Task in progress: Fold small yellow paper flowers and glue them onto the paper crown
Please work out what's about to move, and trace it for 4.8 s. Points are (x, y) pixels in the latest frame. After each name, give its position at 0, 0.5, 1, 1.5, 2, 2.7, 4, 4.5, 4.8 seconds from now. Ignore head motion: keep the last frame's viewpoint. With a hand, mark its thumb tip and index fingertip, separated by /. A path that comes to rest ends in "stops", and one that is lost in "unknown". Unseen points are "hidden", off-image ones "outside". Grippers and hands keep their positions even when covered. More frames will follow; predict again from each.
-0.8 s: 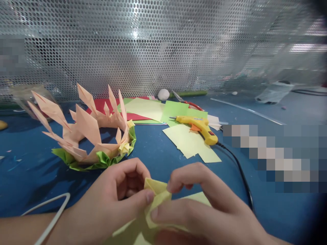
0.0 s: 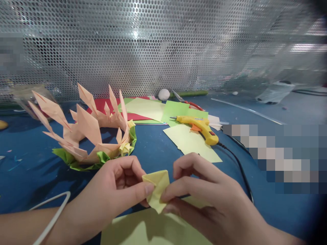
small yellow folded paper flower: (157, 190) (157, 185) (157, 185) (159, 186) (160, 195) (152, 189) (156, 196) stops
left hand: (161, 195)/(144, 184) (165, 202)/(147, 192) (166, 213)/(159, 196) (171, 205)/(156, 200) (166, 210)/(148, 207) (158, 199)/(147, 193) (162, 199)/(152, 189) (166, 200)/(151, 186) (162, 190)/(155, 191)
right hand: (168, 194)/(162, 206) (164, 192)/(171, 207) (160, 190)/(170, 203) (162, 192)/(174, 197) (157, 197)/(173, 191) (157, 197)/(165, 212) (170, 191)/(161, 200) (173, 198)/(156, 206) (165, 192)/(164, 198)

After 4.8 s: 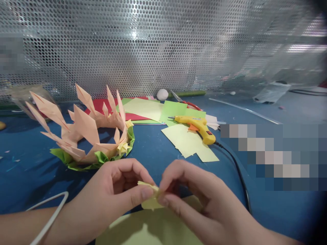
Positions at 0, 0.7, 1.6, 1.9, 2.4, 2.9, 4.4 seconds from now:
small yellow folded paper flower: (151, 196) (162, 193) (149, 188) (154, 189) (160, 185) (159, 191) (159, 196)
left hand: (158, 188)/(152, 190) (158, 191)/(156, 194) (138, 192)/(147, 192) (140, 197)/(150, 198) (156, 192)/(160, 203) (154, 191)/(152, 199) (156, 205)/(155, 209)
right hand: (161, 191)/(160, 197) (164, 194)/(159, 199) (154, 208)/(148, 219) (156, 198)/(154, 215) (159, 197)/(170, 220) (160, 196)/(168, 216) (154, 212)/(170, 219)

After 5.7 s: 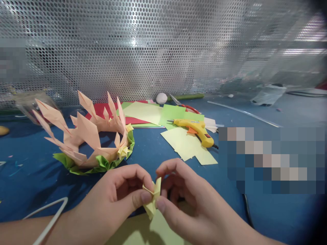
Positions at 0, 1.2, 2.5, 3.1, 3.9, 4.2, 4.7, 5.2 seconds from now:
small yellow folded paper flower: (154, 197) (160, 186) (152, 183) (152, 190) (150, 191) (151, 194) (150, 192) (152, 204)
left hand: (162, 196)/(151, 197) (155, 191)/(172, 195) (158, 179)/(156, 184) (164, 192)/(166, 189) (160, 192)/(160, 192) (156, 192)/(161, 197) (159, 188)/(160, 191) (153, 200)/(161, 214)
right hand: (151, 199)/(155, 185) (157, 190)/(158, 181) (168, 192)/(154, 178) (171, 194)/(152, 185) (167, 193)/(147, 191) (159, 201)/(145, 195) (168, 183)/(159, 184) (168, 185)/(160, 203)

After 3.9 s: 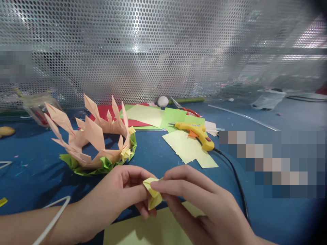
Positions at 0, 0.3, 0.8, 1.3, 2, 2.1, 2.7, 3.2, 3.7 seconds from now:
small yellow folded paper flower: (153, 193) (153, 195) (153, 193) (154, 205) (154, 198) (154, 199) (154, 195) (156, 185) (156, 187)
left hand: (162, 193)/(163, 194) (158, 193)/(163, 199) (161, 189)/(163, 192) (156, 201)/(163, 215) (163, 196)/(159, 204) (161, 195)/(160, 204) (162, 192)/(163, 199) (163, 184)/(159, 170) (165, 182)/(163, 176)
right hand: (169, 195)/(150, 192) (162, 202)/(148, 196) (170, 184)/(161, 185) (170, 187)/(162, 204) (156, 216)/(157, 203) (158, 211)/(155, 205) (168, 199)/(155, 203) (169, 189)/(161, 196) (168, 186)/(164, 191)

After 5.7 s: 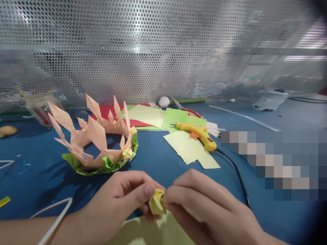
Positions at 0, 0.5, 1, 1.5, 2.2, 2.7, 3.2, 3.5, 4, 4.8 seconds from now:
small yellow folded paper flower: (157, 202) (160, 191) (159, 196) (161, 191) (161, 192) (162, 204) (159, 212) (159, 206) (162, 194) (161, 218)
left hand: (168, 186)/(166, 201) (171, 198)/(165, 184) (170, 191)/(170, 195) (164, 194)/(173, 182) (161, 198)/(176, 182) (165, 195)/(174, 211) (175, 201)/(159, 195) (171, 199)/(162, 205) (169, 201)/(169, 203) (171, 195)/(145, 232)
right hand: (173, 194)/(163, 207) (173, 187)/(167, 196) (170, 197)/(160, 206) (177, 187)/(167, 202) (175, 193)/(168, 199) (196, 215)/(176, 232) (181, 221)/(174, 234) (182, 205)/(172, 222) (173, 196)/(167, 209) unknown

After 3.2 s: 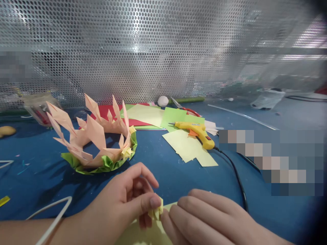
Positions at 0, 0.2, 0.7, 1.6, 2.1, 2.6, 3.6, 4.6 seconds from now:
small yellow folded paper flower: (157, 209) (158, 203) (160, 192) (159, 214) (158, 215) (159, 193) (160, 195) (156, 192)
left hand: (172, 197)/(158, 192) (168, 195)/(160, 202) (167, 198)/(167, 200) (168, 191)/(144, 228) (168, 193)/(158, 197) (170, 211)/(161, 190) (171, 208)/(162, 190) (165, 202)/(161, 186)
right hand: (178, 216)/(172, 230) (180, 201)/(170, 218) (171, 192)/(165, 206) unknown

